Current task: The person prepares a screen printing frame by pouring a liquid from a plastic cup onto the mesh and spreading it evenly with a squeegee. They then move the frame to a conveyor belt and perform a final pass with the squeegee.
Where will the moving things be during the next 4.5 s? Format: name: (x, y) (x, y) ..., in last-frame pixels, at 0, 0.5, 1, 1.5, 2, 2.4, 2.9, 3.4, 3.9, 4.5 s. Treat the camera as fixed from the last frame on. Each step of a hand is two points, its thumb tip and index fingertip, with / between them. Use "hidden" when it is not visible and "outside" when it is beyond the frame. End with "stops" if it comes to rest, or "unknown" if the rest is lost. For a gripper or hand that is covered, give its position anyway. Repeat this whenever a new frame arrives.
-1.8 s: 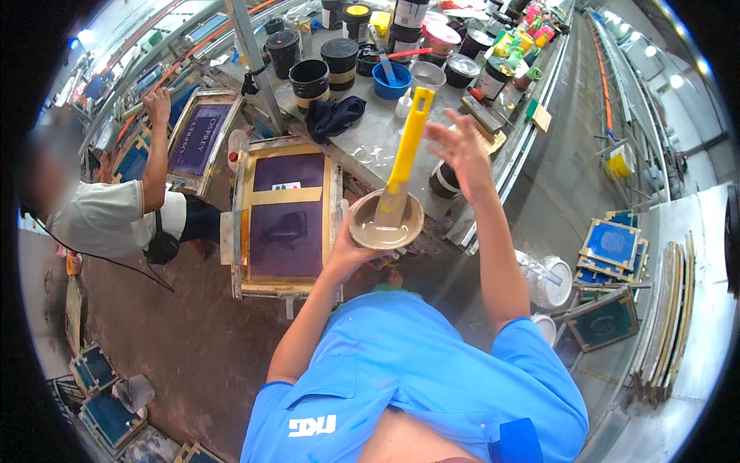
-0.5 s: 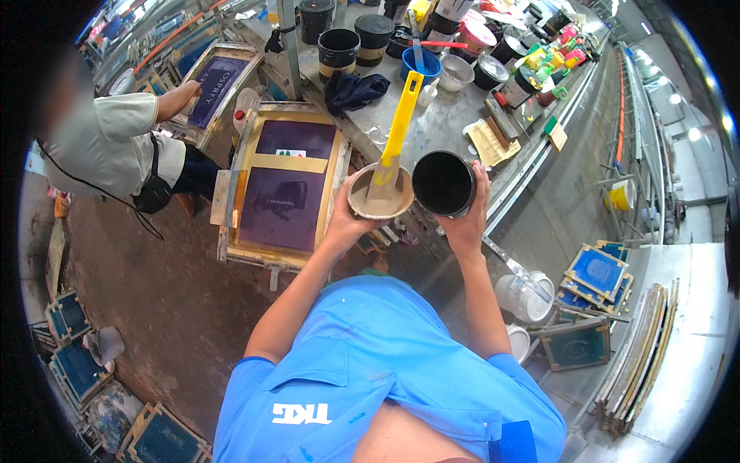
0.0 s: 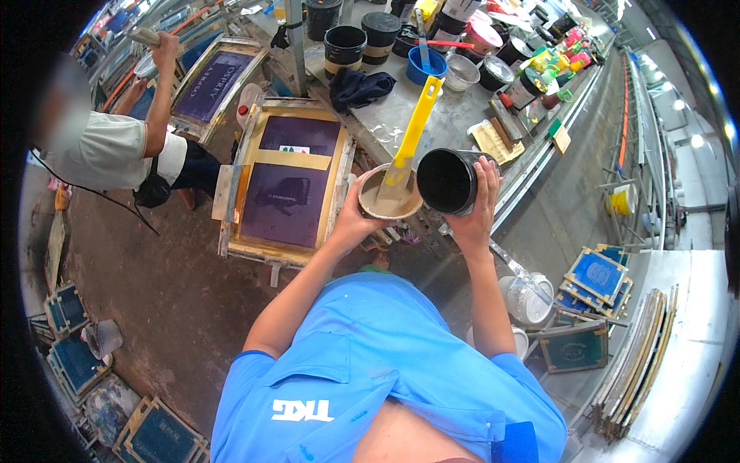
plastic cup of beige ink: (391, 193) (394, 194) (395, 194) (390, 188) (353, 199) (366, 222) (344, 202) (334, 201) (331, 198) (321, 203)
yellow spatula: (413, 137) (415, 140) (418, 140) (410, 130) (367, 135) (395, 164) (405, 177) (374, 171) (345, 179) (330, 180)
black ink tub with label: (453, 181) (456, 180) (457, 181) (467, 166) (466, 155) stops
left hand: (396, 224)/(378, 171) (399, 224)/(381, 173) (402, 225)/(384, 173) (394, 221)/(376, 168) (364, 233)/(342, 180) (364, 257)/(352, 199) (356, 235)/(332, 181) (349, 232)/(323, 181) (345, 231)/(314, 180) (336, 235)/(302, 184)
right hand: (440, 201)/(479, 164) (445, 201)/(476, 163) (446, 200)/(476, 164) (454, 180)/(487, 161) (442, 170)/(480, 174) (434, 113)/(403, 112) (476, 163)/(418, 165) (423, 140)/(374, 178) (399, 128)/(352, 182) (384, 113)/(343, 176)

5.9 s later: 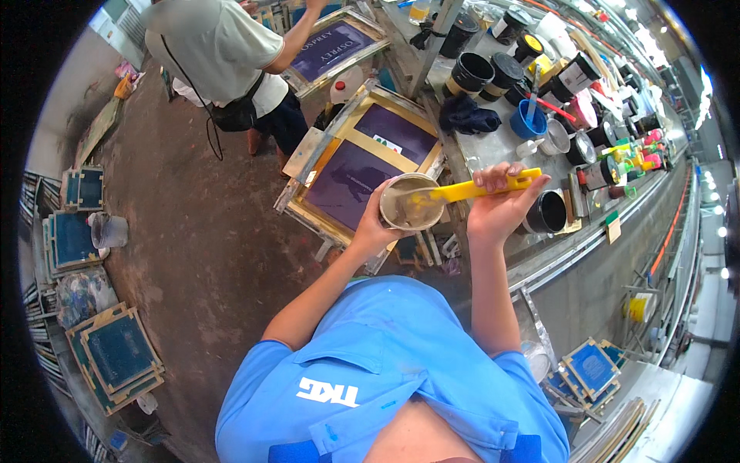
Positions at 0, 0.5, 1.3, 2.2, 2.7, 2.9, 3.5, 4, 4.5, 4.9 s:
yellow spatula: (468, 190) (466, 171) (452, 185) (464, 182) (463, 181) (467, 180) (454, 191) (458, 185) (465, 178) (468, 179)
right hand: (552, 181)/(513, 177) (547, 168)/(499, 161) (532, 167)/(485, 168) (528, 170)/(480, 174) (531, 181)/(479, 174) (543, 168)/(493, 167) (536, 172)/(485, 172) (541, 179)/(490, 175) (545, 173)/(500, 168) (549, 180)/(505, 170)

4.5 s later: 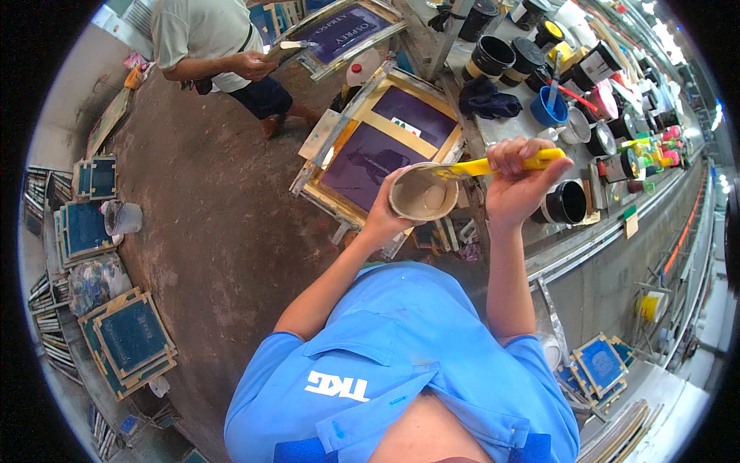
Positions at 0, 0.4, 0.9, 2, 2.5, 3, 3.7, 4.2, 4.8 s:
plastic cup of beige ink: (423, 192) (423, 190) (428, 193) (418, 186) (412, 180) (417, 182) (418, 185) (400, 183) (362, 206)
yellow spatula: (488, 167) (491, 168) (487, 170) (471, 153) (489, 166) (468, 168) (473, 172) (452, 171) (422, 181)
left hand: (428, 222)/(409, 168) (427, 220)/(409, 166) (428, 219)/(412, 167) (425, 218)/(406, 163) (422, 210)/(397, 158) (424, 213)/(401, 160) (424, 214)/(405, 163) (408, 212)/(388, 164) (361, 218)/(353, 191)
right hand: (570, 165)/(524, 158) (573, 173)/(528, 160) (565, 185)/(510, 168) (544, 134)/(490, 142) (567, 172)/(521, 164) (545, 164)/(492, 162) (537, 174)/(488, 164) (508, 159)/(468, 157) (440, 146)/(437, 171)

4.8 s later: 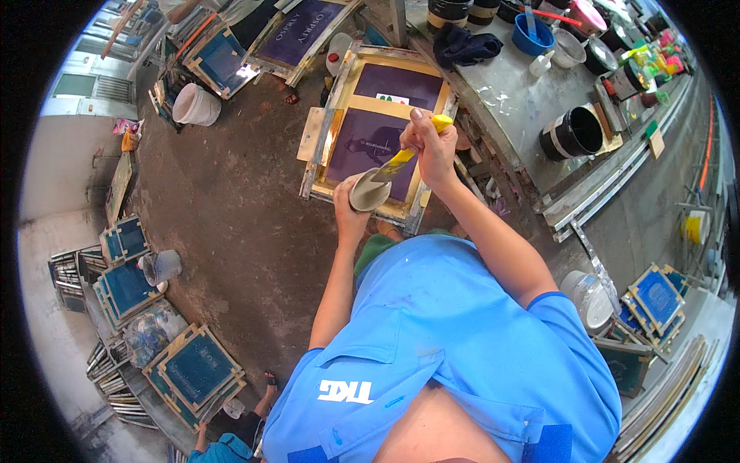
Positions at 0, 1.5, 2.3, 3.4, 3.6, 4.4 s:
plastic cup of beige ink: (370, 191) (325, 178) (322, 168) (481, 84) (493, 78) (501, 83)
yellow spatula: (408, 152) (368, 136) (369, 154) (508, 107) (516, 92) (520, 69)
left hand: (373, 203)/(356, 179) (338, 202)/(312, 169) (340, 190)/(316, 161) (481, 113)/(465, 80) (490, 101)/(471, 69) (423, 162)/(396, 141)
right hand: (415, 111)/(421, 137) (356, 114)/(362, 132) (354, 131)/(361, 149) (538, 114)/(537, 108) (541, 94)/(540, 89) (566, 48)/(564, 60)

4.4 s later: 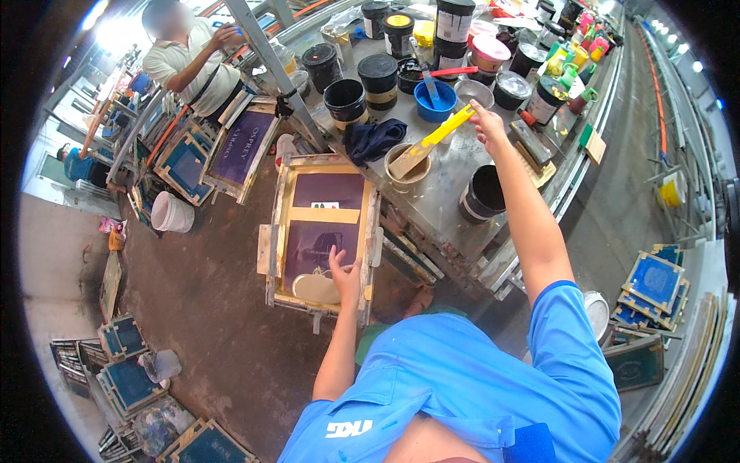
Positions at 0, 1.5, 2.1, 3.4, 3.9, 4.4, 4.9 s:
yellow spatula: (434, 139) (424, 132) (385, 130) (378, 133) stops
wooden-handled squeegee: (267, 250) (267, 250) (267, 250) (308, 272) (315, 267) (313, 276) (294, 265)
left hand: (360, 259)/(334, 245) (365, 274)/(339, 257) (348, 320)/(321, 314) (300, 277)/(302, 265) (309, 266)/(321, 256) (308, 286)/(318, 276) (292, 277)/(289, 266)
right hand: (469, 101)/(473, 113) (432, 97)/(427, 95) (373, 97)/(350, 90) (382, 247)/(406, 244) (409, 323)/(423, 323) (400, 278)/(415, 274) (390, 222)/(398, 214)

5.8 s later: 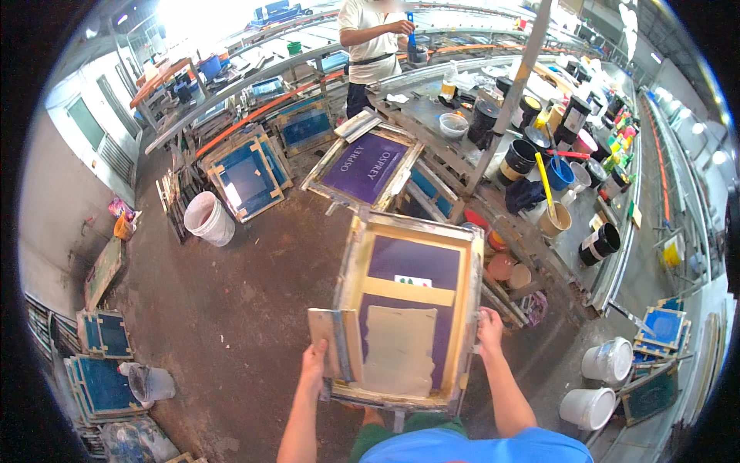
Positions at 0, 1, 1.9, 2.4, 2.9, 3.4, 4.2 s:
purple screen printing frame with tape strip: (406, 313) (150, 241) (201, 116) (252, 71) (295, 53) (335, 53) (383, 41)
wooden-handled squeegee: (335, 344) (107, 300) (163, 132) (215, 70) (272, 47) (320, 55) (366, 37)
left hand: (323, 339)/(330, 343) (95, 305)/(106, 302) (154, 130)/(162, 135) (208, 66)/(215, 72) (267, 41)/(272, 50) (318, 52)/(323, 60) (365, 31)/(365, 41)
right hand: (483, 312)/(479, 310) (163, 202)/(166, 204) (220, 95)/(224, 95) (274, 62)/(277, 62) (302, 41)/(308, 39) (348, 35)/(353, 36) (395, 37)/(399, 39)

